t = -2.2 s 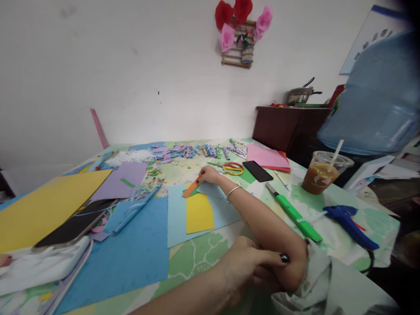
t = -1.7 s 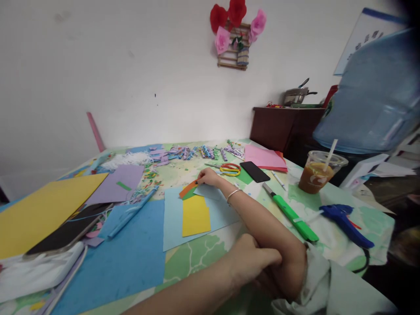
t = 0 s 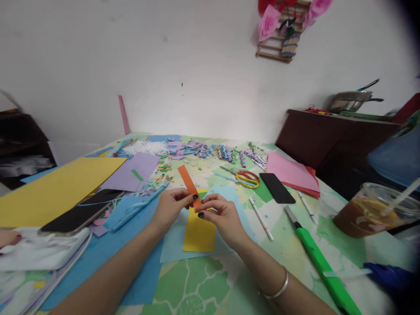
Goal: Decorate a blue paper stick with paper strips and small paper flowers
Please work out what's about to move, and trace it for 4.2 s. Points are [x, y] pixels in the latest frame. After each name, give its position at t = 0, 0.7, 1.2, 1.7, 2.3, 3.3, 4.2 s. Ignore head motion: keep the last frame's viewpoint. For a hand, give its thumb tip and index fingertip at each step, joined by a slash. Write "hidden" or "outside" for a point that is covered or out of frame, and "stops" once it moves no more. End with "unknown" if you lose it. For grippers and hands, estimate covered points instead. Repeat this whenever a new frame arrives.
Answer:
orange paper strip: [190, 186] [196, 192] [205, 191] [204, 191] [208, 194] [208, 192] [207, 198]
left hand: [201, 196]/[197, 203] [205, 201]/[204, 205] [209, 209]/[207, 202] [206, 205]/[205, 199] [208, 210]/[206, 201] [204, 210]/[201, 199] [201, 211]/[200, 201]
right hand: [198, 214]/[197, 209] [202, 207]/[206, 205] [206, 203]/[212, 201] [205, 209]/[211, 198] [206, 207]/[212, 197] [207, 207]/[209, 200] [212, 212]/[212, 216]

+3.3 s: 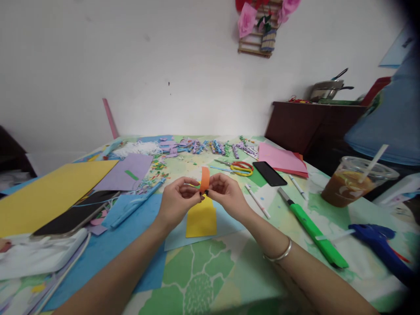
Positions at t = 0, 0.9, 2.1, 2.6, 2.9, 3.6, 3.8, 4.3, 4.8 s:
orange paper strip: [205, 179] [205, 185] [187, 177] [192, 174] [191, 172] [190, 173] [194, 174] [177, 165] [182, 171]
scissors with yellow and red handles: [236, 167] [236, 167] [230, 166] [236, 168] [242, 158] [265, 117] [277, 109] [215, 183] [215, 202]
thin blue paper stick: [220, 169] [220, 169] [220, 169] [229, 168] [235, 167] [256, 165] [247, 176] stops
left hand: [203, 195]/[199, 186] [200, 198]/[199, 188] [194, 183]/[188, 186] [192, 178]/[191, 179] [190, 176]/[191, 177] [193, 177]/[194, 178] [196, 180]/[195, 179] [176, 169]/[172, 169] [181, 172]/[176, 175]
right hand: [206, 192]/[207, 186] [211, 198]/[211, 201] [229, 164]/[231, 162] [239, 167]/[240, 164] [239, 156]/[241, 150] [266, 128]/[277, 110] [267, 120]/[284, 108] [208, 194]/[210, 182] [211, 210]/[210, 210]

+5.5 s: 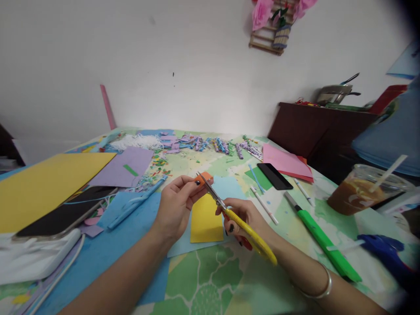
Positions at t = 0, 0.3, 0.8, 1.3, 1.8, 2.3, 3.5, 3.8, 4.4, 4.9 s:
orange paper strip: [205, 178] [203, 172] [207, 171] [205, 166] [230, 196] [230, 196] [199, 172] [208, 179] stops
scissors with yellow and red handles: [228, 213] [231, 210] [232, 209] [237, 202] [249, 194] [248, 197] [239, 213] [239, 213] [236, 214] [236, 214]
left hand: [202, 180]/[196, 184] [200, 177]/[198, 179] [202, 179]/[203, 180] [200, 178]/[199, 180] [227, 204]/[227, 206] [227, 206]/[229, 211] [199, 177]/[194, 177] [207, 182]/[205, 184] [209, 186]/[207, 188] [208, 186]/[206, 188]
right hand: [223, 226]/[218, 216] [227, 222]/[220, 213] [230, 221]/[221, 211] [229, 215]/[228, 199] [230, 204]/[241, 189] [228, 208]/[237, 191] [236, 230]/[230, 221] [234, 226]/[230, 220] [225, 233]/[228, 218] [225, 236]/[229, 219]

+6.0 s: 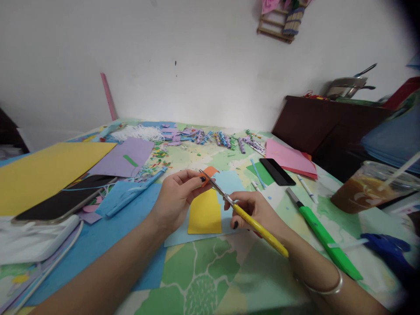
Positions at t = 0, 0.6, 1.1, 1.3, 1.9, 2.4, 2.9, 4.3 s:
orange paper strip: [209, 172] [208, 172] [208, 173] [210, 171] [224, 182] stops
scissors with yellow and red handles: [235, 207] [235, 206] [235, 207] [235, 206] [242, 196] [238, 201] [232, 204] [232, 204]
left hand: [208, 177]/[205, 179] [208, 177]/[205, 179] [207, 177]/[204, 180] [207, 177]/[203, 180] [198, 186]/[191, 189] [208, 175]/[201, 177] [210, 178]/[206, 175] [208, 178]/[203, 174]
right hand: [223, 226]/[228, 213] [223, 227]/[227, 215] [224, 226]/[229, 216] [224, 226]/[229, 215] [228, 205]/[232, 202] [221, 211]/[231, 202] [219, 216]/[229, 203] [218, 215]/[228, 204]

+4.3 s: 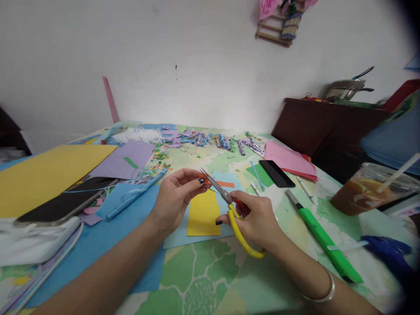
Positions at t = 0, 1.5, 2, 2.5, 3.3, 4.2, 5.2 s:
left hand: [207, 179]/[202, 176] [202, 177]/[203, 174] [198, 173]/[199, 171] [206, 178]/[201, 172] [208, 179]/[203, 174] [204, 176]/[197, 168] [204, 175]/[197, 170]

